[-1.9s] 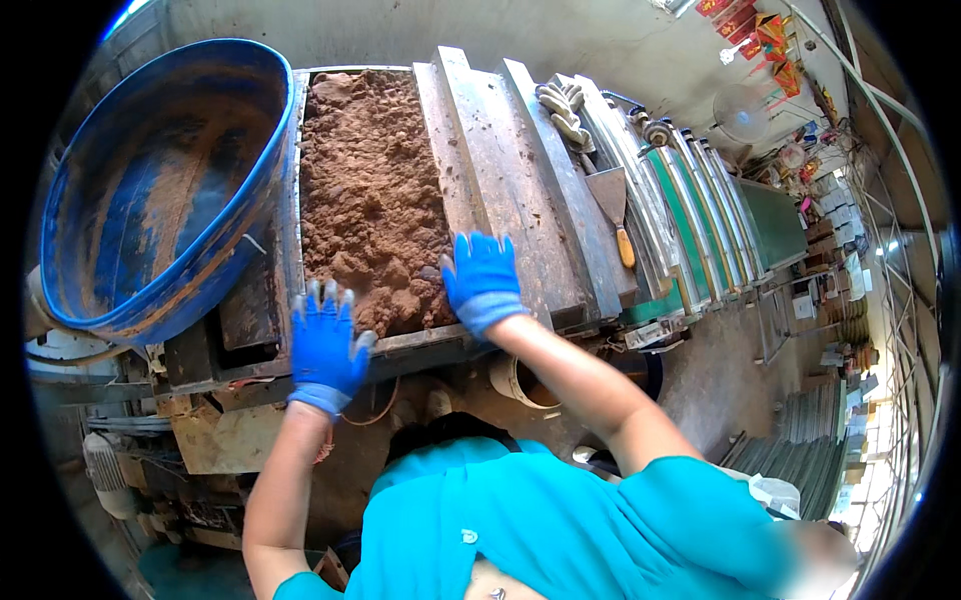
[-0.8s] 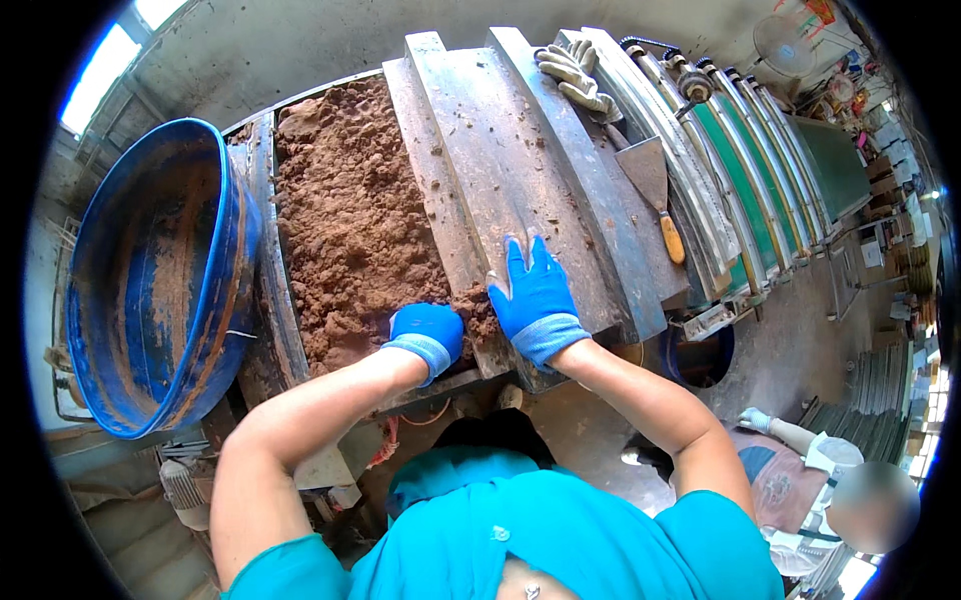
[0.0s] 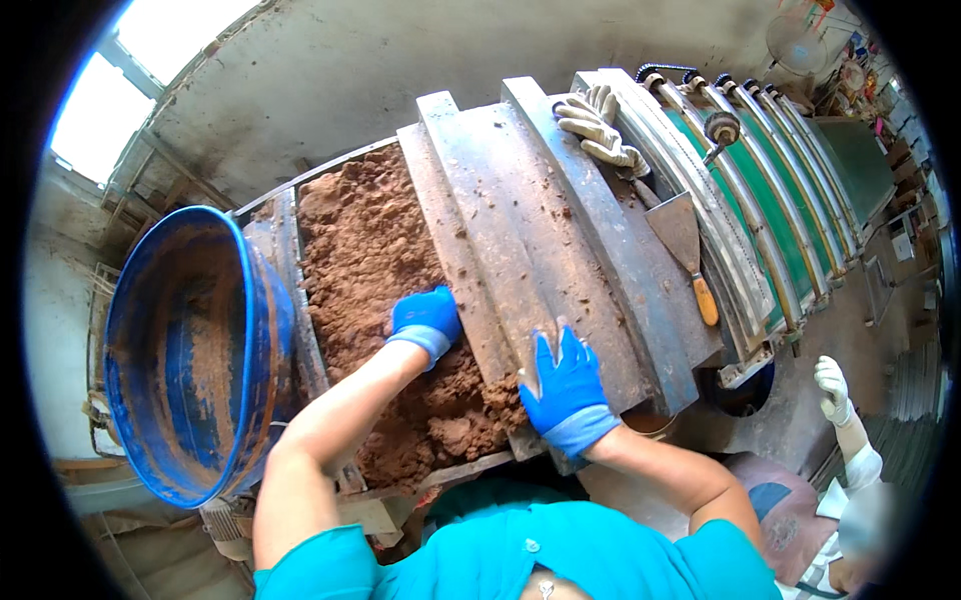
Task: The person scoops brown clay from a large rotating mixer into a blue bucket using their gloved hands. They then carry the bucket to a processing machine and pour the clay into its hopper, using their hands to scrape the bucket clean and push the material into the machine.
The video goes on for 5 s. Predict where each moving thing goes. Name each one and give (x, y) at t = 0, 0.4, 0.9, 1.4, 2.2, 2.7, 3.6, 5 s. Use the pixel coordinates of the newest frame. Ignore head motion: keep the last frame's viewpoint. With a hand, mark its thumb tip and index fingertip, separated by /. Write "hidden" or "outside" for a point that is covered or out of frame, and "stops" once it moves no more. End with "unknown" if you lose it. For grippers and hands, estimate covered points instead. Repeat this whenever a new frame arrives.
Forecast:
large blue plastic bucket: (197, 357) (197, 357) (197, 357) (197, 357) (197, 357) (197, 357) (193, 361) (656, 574)
left hand: (453, 306)/(440, 306) (418, 248)/(412, 253) (383, 301)/(383, 281) (378, 423)/(352, 394) (410, 426)/(370, 394) (401, 444)/(351, 403) (313, 462)/(298, 427) (561, 533)/(564, 519)
right hand: (523, 381)/(540, 333) (520, 375)/(540, 325) (525, 397)/(509, 361) (392, 383)/(394, 326) (351, 215)/(336, 203) (341, 141)/(342, 122) (260, 363)/(266, 328) outside

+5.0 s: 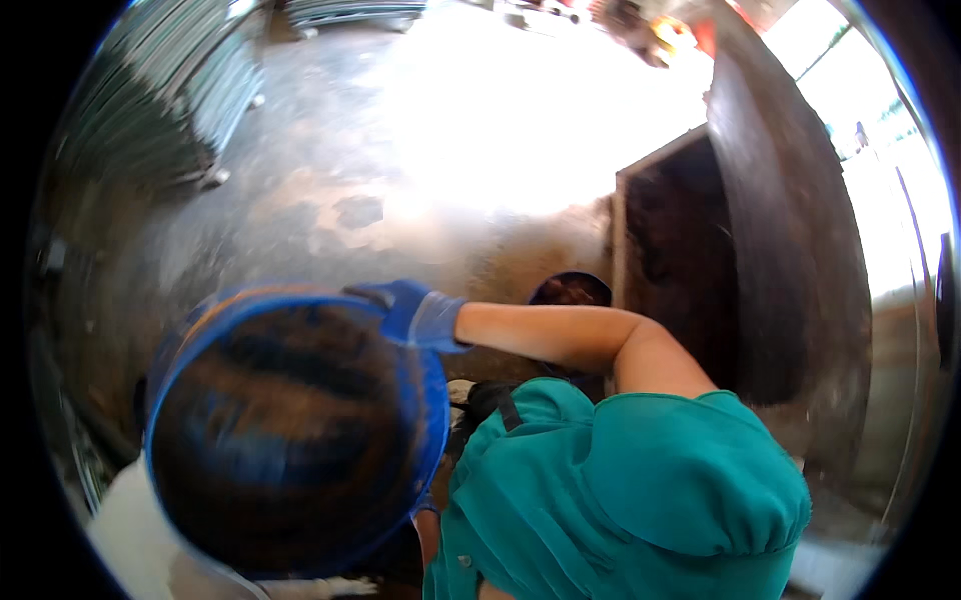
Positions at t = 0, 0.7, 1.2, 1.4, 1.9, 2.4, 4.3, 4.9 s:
large blue plastic bucket: (294, 432) (593, 325) (561, 223) (523, 203) hidden hidden hidden hidden
left hand: (409, 481)/(401, 484) (362, 424)/(359, 426) (326, 351)/(327, 359) (316, 346)/(320, 354) (277, 332)/(278, 336) (197, 338)/(206, 341) (106, 375)/(110, 375) (83, 374)/(86, 378)
right hand: (373, 329)/(351, 287) (623, 326)/(625, 328) (592, 203)/(596, 206) (530, 189)/(534, 190) (390, 143)/(392, 145) (221, 167)/(225, 169) (107, 250)/(108, 253) (93, 265)/(95, 266)

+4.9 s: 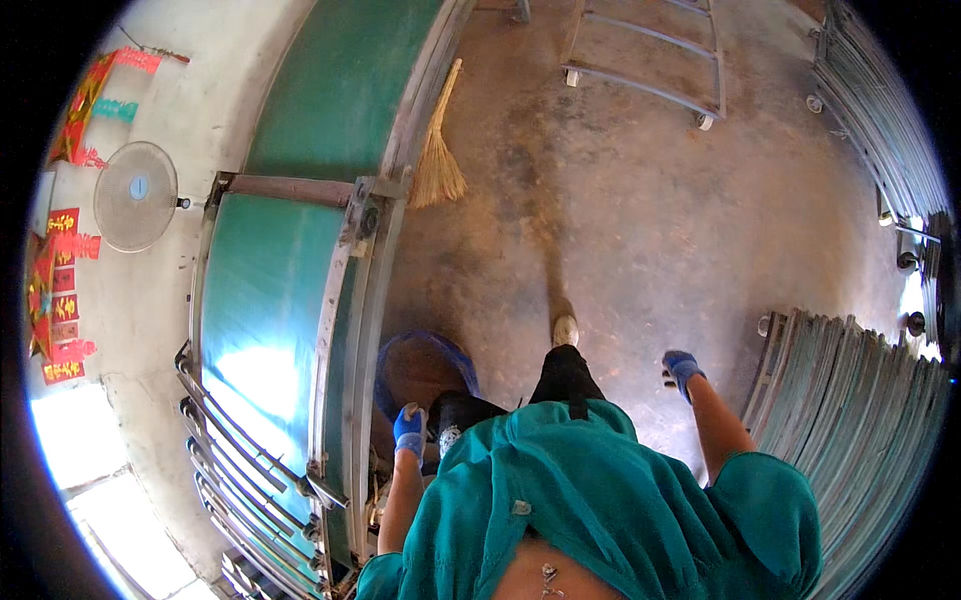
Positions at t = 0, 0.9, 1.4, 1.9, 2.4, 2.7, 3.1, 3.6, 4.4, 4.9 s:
left hand: (420, 408)/(416, 403) (459, 287)/(459, 284) (435, 299)/(439, 304) (468, 284)/(467, 289) (471, 244)/(470, 249) (451, 245)/(453, 247) (458, 240)/(457, 247) (469, 212)/(476, 223) (603, 195)/(609, 199) (616, 211)/(621, 215)
right hand: (662, 357)/(660, 358) (657, 309)/(659, 304) (698, 306)/(697, 308) (693, 168)/(692, 171) (678, 151)/(680, 157) (594, 77)/(599, 83) (495, 67)/(501, 68) (513, 50)/(520, 50) (391, 101)/(399, 98) (388, 107)/(391, 105)

